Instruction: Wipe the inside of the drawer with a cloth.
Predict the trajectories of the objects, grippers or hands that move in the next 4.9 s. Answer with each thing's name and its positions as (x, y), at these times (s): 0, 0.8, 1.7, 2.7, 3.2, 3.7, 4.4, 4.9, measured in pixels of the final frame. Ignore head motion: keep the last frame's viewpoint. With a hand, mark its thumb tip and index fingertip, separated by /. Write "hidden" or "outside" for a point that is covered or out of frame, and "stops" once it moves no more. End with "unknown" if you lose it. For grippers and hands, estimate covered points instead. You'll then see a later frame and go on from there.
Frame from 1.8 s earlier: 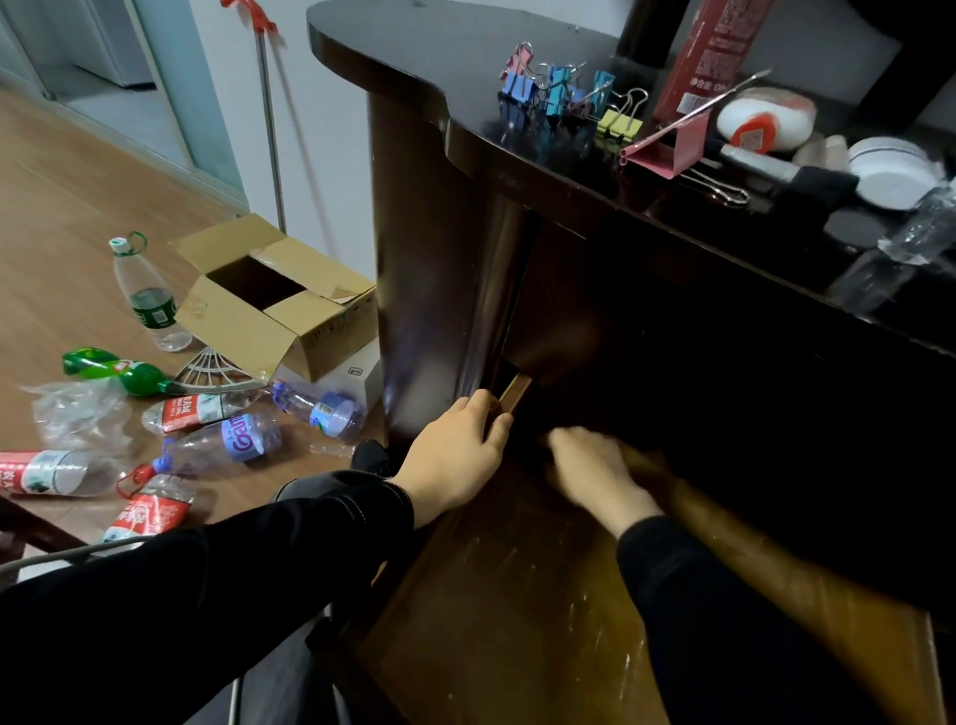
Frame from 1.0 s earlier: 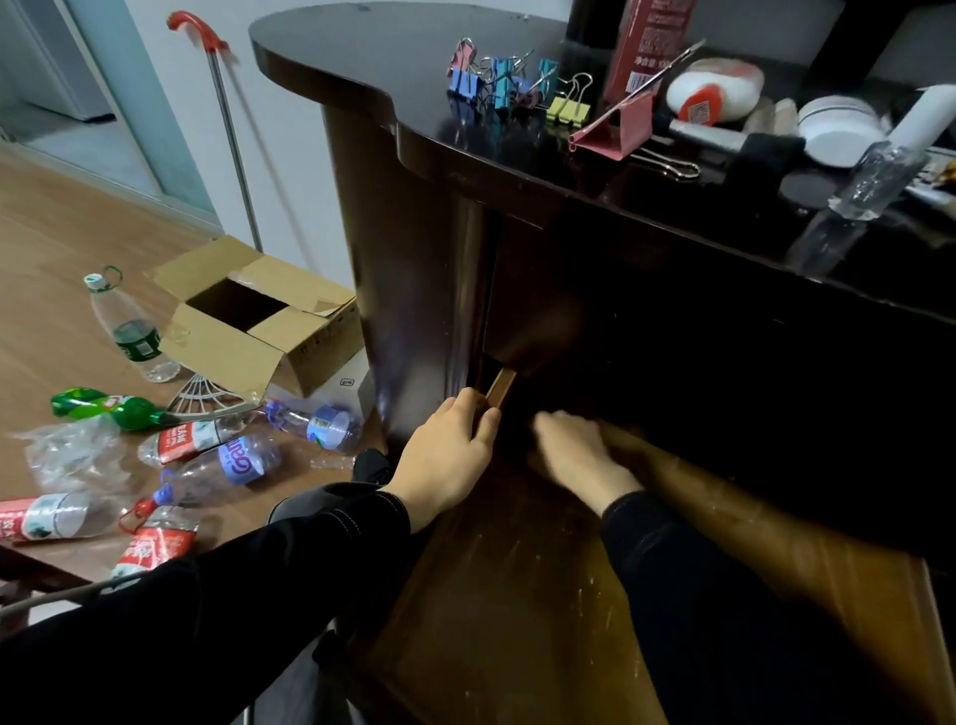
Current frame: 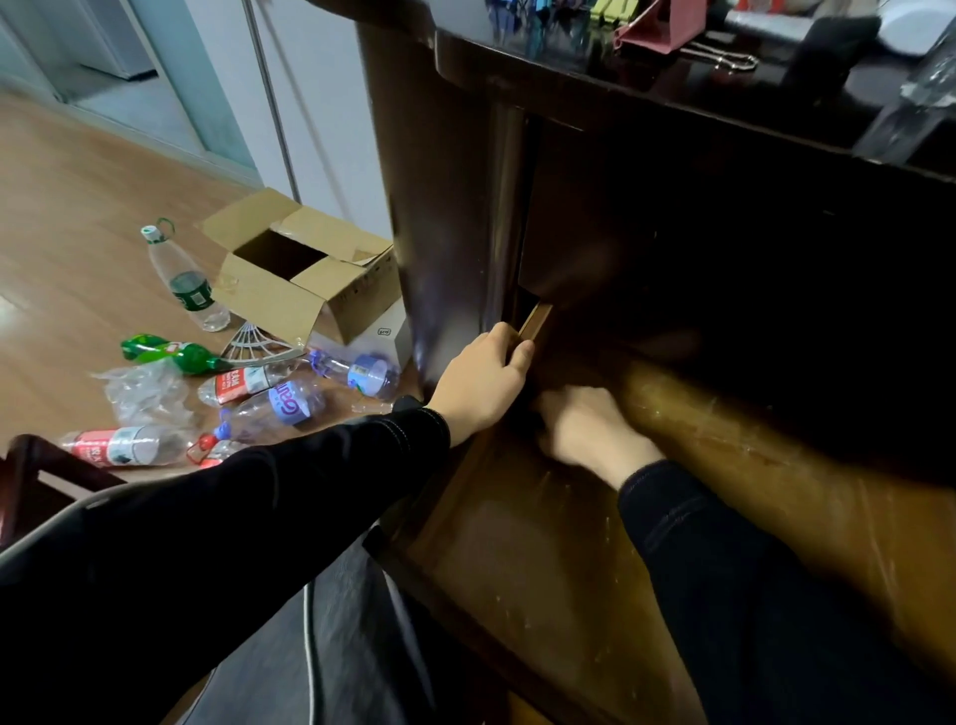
dark purple cloth: (530, 419) (465, 538) (445, 549) (477, 506) (483, 501) (487, 575) (526, 527) (505, 558)
left hand: (527, 340)/(516, 351) (529, 338)/(517, 351) (529, 339)/(516, 355) (531, 338)/(511, 351) (531, 339)/(510, 354) (521, 384)/(507, 347) stops
right hand: (537, 424)/(538, 405) (485, 525)/(470, 516) (475, 564)/(472, 573) (509, 509)/(499, 513) (503, 491)/(493, 486) (515, 571)/(499, 557) (555, 542)/(547, 542) (542, 580)/(539, 587)

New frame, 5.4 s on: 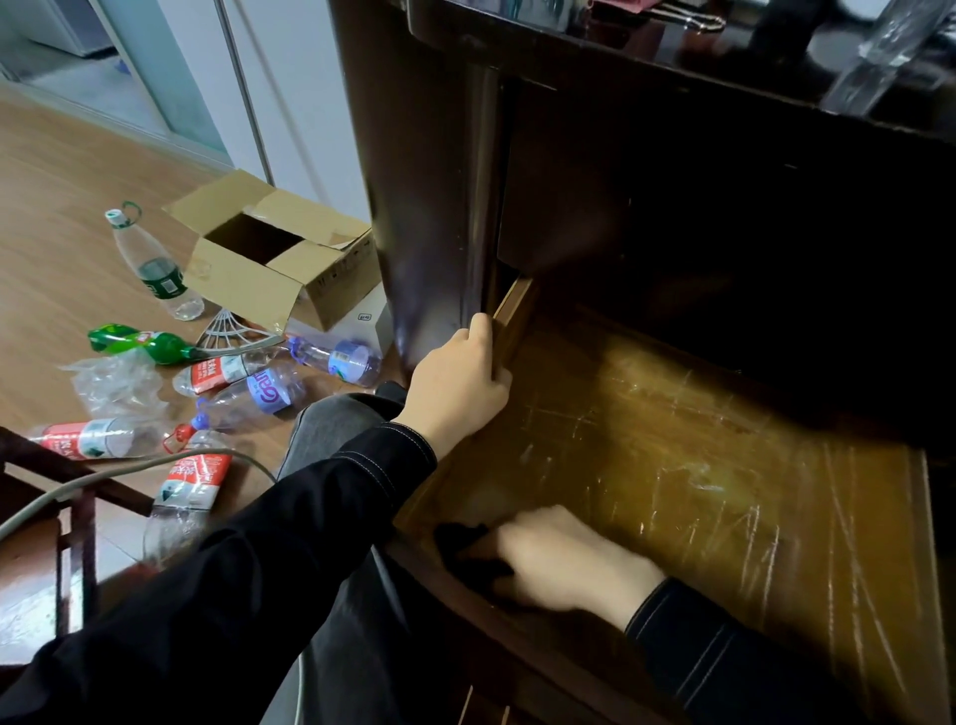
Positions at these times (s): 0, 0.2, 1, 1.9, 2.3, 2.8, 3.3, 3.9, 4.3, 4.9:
dark purple cloth: (469, 555) (507, 464) (503, 456) (501, 447) (516, 441) (543, 393) (563, 368) (564, 389) (597, 363) (600, 381)
right hand: (500, 562)/(494, 553) (526, 478)/(509, 459) (514, 468)/(505, 441) (528, 459)/(513, 444) (535, 450)/(524, 429) (561, 424)/(552, 404) (578, 381)/(578, 357) (573, 414)/(569, 388) (595, 369)/(600, 347) (595, 400)/(598, 373)

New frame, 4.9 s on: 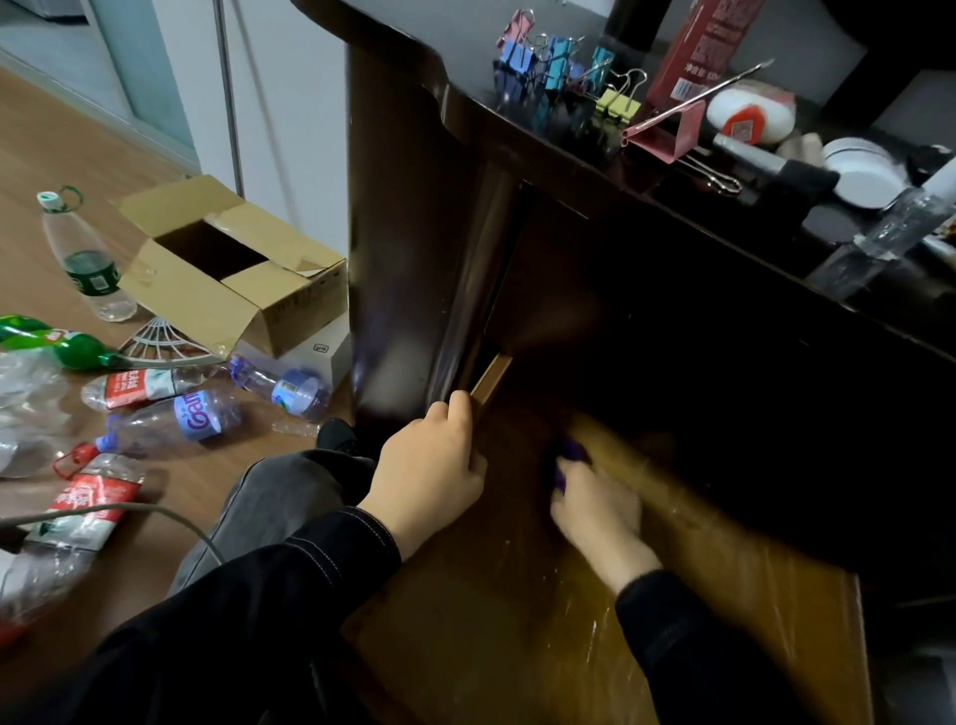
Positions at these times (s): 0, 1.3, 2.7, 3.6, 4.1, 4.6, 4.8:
dark purple cloth: (565, 462) (580, 439) (503, 527) (500, 559) (504, 544) (494, 584) (507, 573)
left hand: (480, 442)/(464, 397) (481, 441)/(466, 399) (479, 442)/(463, 409) (479, 441)/(465, 408) (478, 440)/(462, 409) (477, 443)/(462, 415) (475, 443)/(461, 417)
right hand: (558, 482)/(563, 452) (582, 458)/(587, 442) (531, 535)/(506, 498) (523, 570)/(502, 532) (517, 558)/(510, 536) (510, 595)/(506, 593) (520, 586)/(516, 583)

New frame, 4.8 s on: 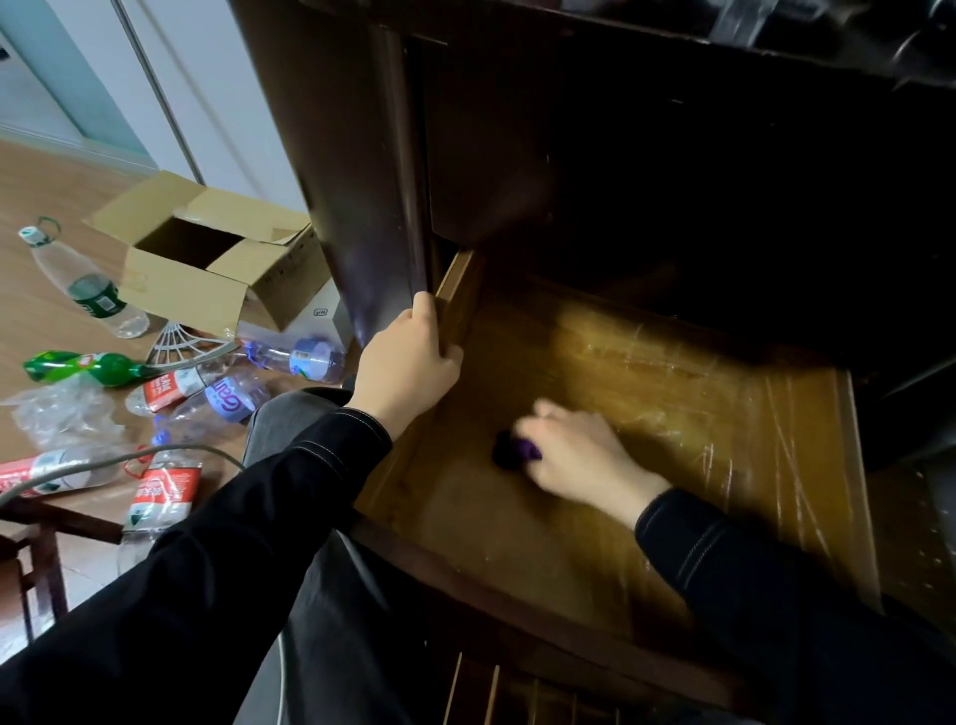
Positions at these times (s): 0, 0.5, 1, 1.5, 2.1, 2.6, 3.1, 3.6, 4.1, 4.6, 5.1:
dark purple cloth: (512, 450) (494, 557) (472, 552) (453, 535) (532, 413) (537, 383) (572, 354) (560, 397) (555, 414) (554, 347) (555, 427)
left hand: (453, 340)/(434, 319) (451, 340)/(434, 321) (451, 340)/(434, 321) (452, 339)/(434, 321) (452, 333)/(436, 289) (537, 350)/(532, 346) (556, 363)/(570, 326) (576, 390)/(581, 362) (570, 408)/(574, 376) (555, 311)/(575, 299) (558, 413)/(586, 392)
right hand: (527, 459)/(522, 456) (519, 537)/(502, 544) (499, 527)/(474, 528) (477, 513)/(456, 513) (535, 422)/(536, 413) (555, 390)/(545, 349) (746, 392)/(725, 387) (744, 409)/(739, 420) (749, 405)/(747, 424) (756, 405)/(750, 421) (757, 409)/(752, 434)

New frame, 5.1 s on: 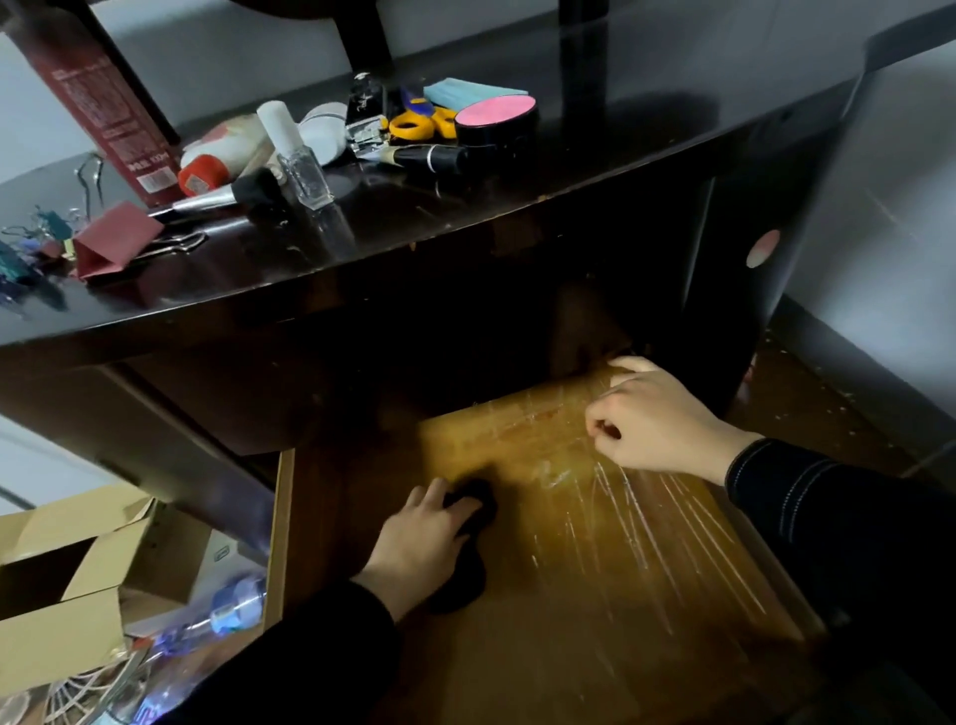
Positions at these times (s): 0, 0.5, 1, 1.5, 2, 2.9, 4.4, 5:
dark purple cloth: (468, 538) (463, 490) (457, 513) (471, 553) (468, 566) (527, 710) (491, 536) (476, 490)
left hand: (462, 524)/(476, 487) (463, 482)/(461, 448) (462, 511)/(459, 468) (466, 566)/(485, 518) (466, 573)/(483, 530) (496, 691)/(535, 689) (504, 541)/(496, 501) (478, 482)/(469, 453)

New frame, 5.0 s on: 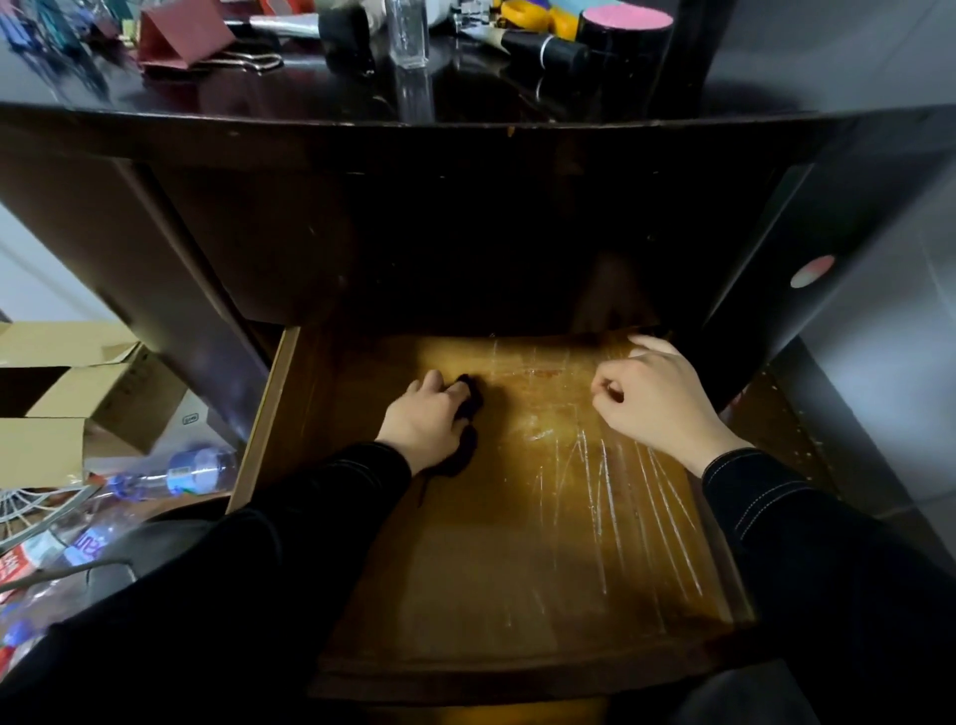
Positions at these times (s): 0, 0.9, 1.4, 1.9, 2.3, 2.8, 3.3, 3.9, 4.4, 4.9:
dark purple cloth: (460, 423) (482, 422) (475, 370) (480, 390) (491, 396) (470, 373) (496, 389) (501, 429) (494, 484) (497, 484)
left hand: (464, 416)/(463, 388) (472, 431)/(492, 403) (463, 353)/(471, 347) (468, 390)/(487, 363) (476, 405)/(496, 372) (460, 359)/(474, 333) (485, 394)/(504, 367) (479, 448)/(501, 419) (475, 509)/(506, 469) (480, 505)/(509, 465)

